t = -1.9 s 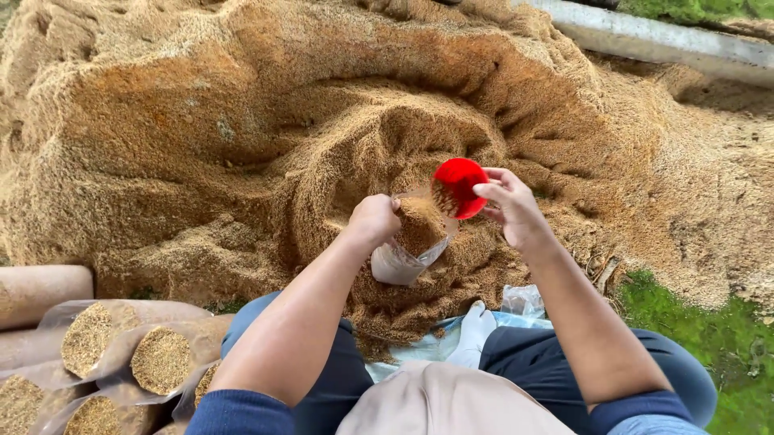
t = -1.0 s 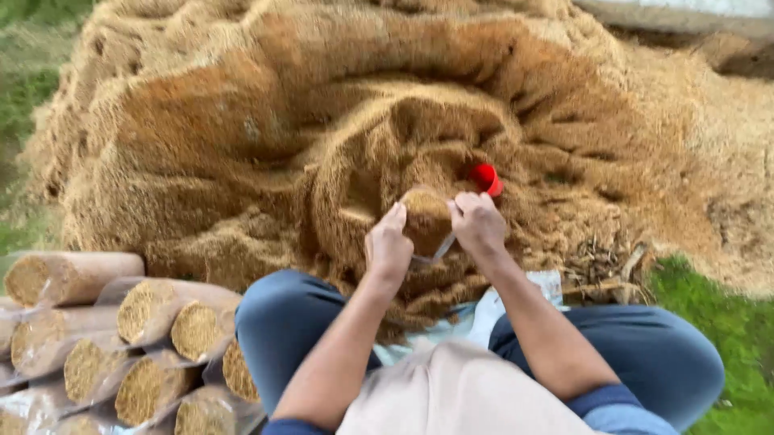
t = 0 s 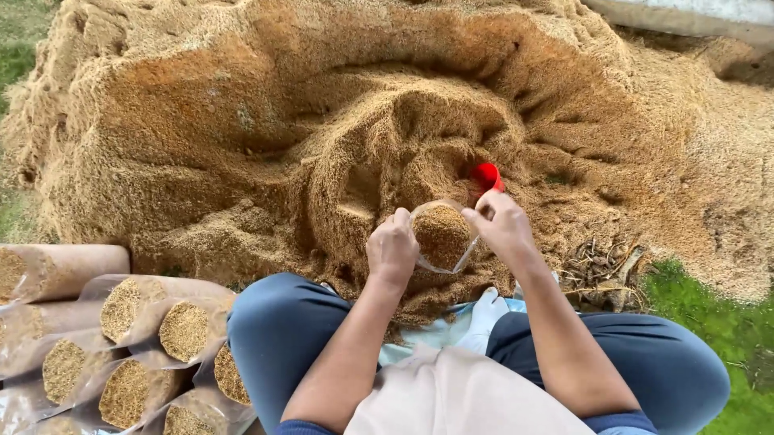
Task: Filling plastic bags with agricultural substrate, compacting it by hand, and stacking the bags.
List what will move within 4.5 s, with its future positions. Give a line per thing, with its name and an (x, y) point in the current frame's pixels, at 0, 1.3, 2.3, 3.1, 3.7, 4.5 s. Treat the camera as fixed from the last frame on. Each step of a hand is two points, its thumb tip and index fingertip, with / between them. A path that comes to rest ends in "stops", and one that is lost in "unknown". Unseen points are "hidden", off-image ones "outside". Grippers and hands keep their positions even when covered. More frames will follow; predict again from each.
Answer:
right hand: (464, 213)/(474, 222) (417, 214)/(411, 215) (426, 233)/(424, 240) (427, 207)/(418, 210) (423, 219)/(421, 218) (439, 224)/(434, 228)

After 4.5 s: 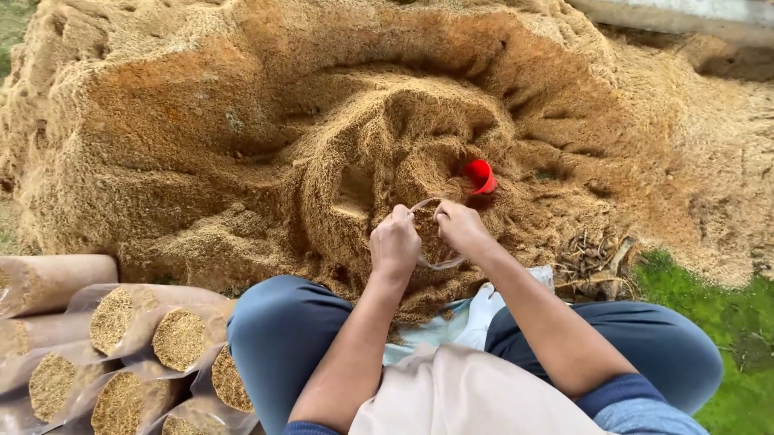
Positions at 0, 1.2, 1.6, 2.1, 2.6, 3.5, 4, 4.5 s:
left hand: (404, 215)/(408, 222) (403, 217)/(402, 224) (402, 217)/(401, 223) (404, 217)/(403, 223) (405, 217)/(405, 223) (407, 251)/(399, 226) (414, 224)/(406, 203) (401, 218)/(403, 221)
right hand: (435, 221)/(430, 225) (397, 275)/(401, 226) (402, 268)/(411, 214) (408, 271)/(423, 211) (397, 285)/(404, 227) (438, 196)/(448, 211) (465, 226)/(468, 238) (428, 267)/(424, 230)

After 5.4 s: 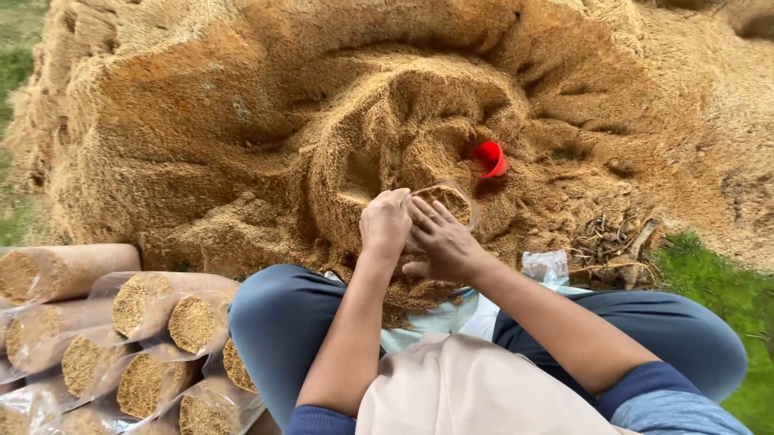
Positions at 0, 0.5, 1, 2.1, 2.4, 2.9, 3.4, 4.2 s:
clear plastic bag of sawdust: (440, 215) (438, 225) (443, 229) (446, 225) (447, 226) (445, 227) (432, 221) (446, 233)
left hand: (402, 198)/(407, 194) (409, 224)/(398, 202) (407, 205)/(411, 198) (411, 209)/(413, 207) (412, 205)/(415, 201) (413, 202)/(414, 199) (413, 197)/(415, 195) (417, 219)/(409, 211)
right hand: (401, 269)/(400, 217) (427, 185)/(437, 195) (470, 199)/(474, 214) (406, 275)/(412, 215) (407, 283)/(411, 222) (406, 281)/(413, 219) (424, 239)/(431, 192) (480, 230)/(485, 241)

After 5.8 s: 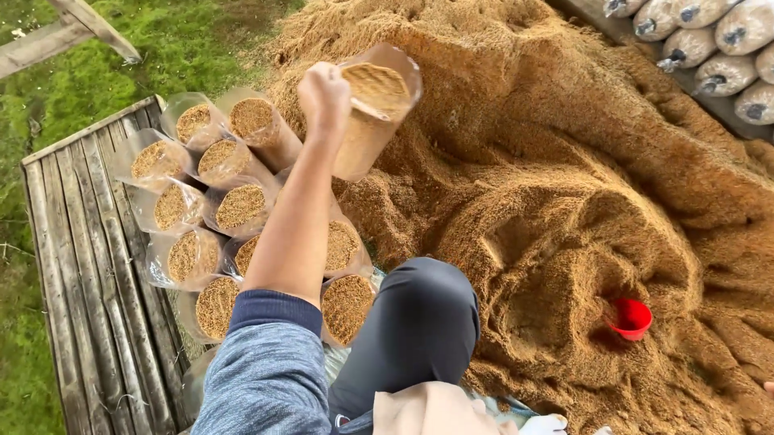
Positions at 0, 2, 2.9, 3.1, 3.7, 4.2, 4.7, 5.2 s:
clear plastic bag of sawdust: (370, 111) (293, 150) stops
left hand: (338, 78)/(346, 84) (261, 139)/(244, 119) (664, 246)/(648, 232) (751, 277)/(765, 249) (750, 295)/(756, 258) (700, 253)/(735, 284) (587, 257)/(604, 222) (433, 246)/(423, 235)

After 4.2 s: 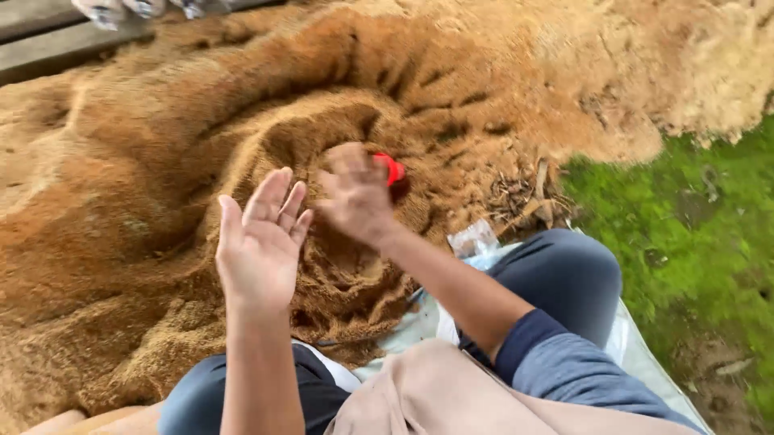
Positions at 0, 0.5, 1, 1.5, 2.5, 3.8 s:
left hand: (220, 203)/(277, 175) (203, 285)/(173, 255) (198, 369)/(194, 363) (219, 384)/(228, 393) (206, 418)/(198, 382) (291, 302)/(286, 272)
right hand: (316, 193)/(314, 162) (465, 80)/(472, 48) (488, 126)/(480, 123) (448, 173)/(439, 165) (453, 256)/(431, 236) (447, 219)/(443, 208)

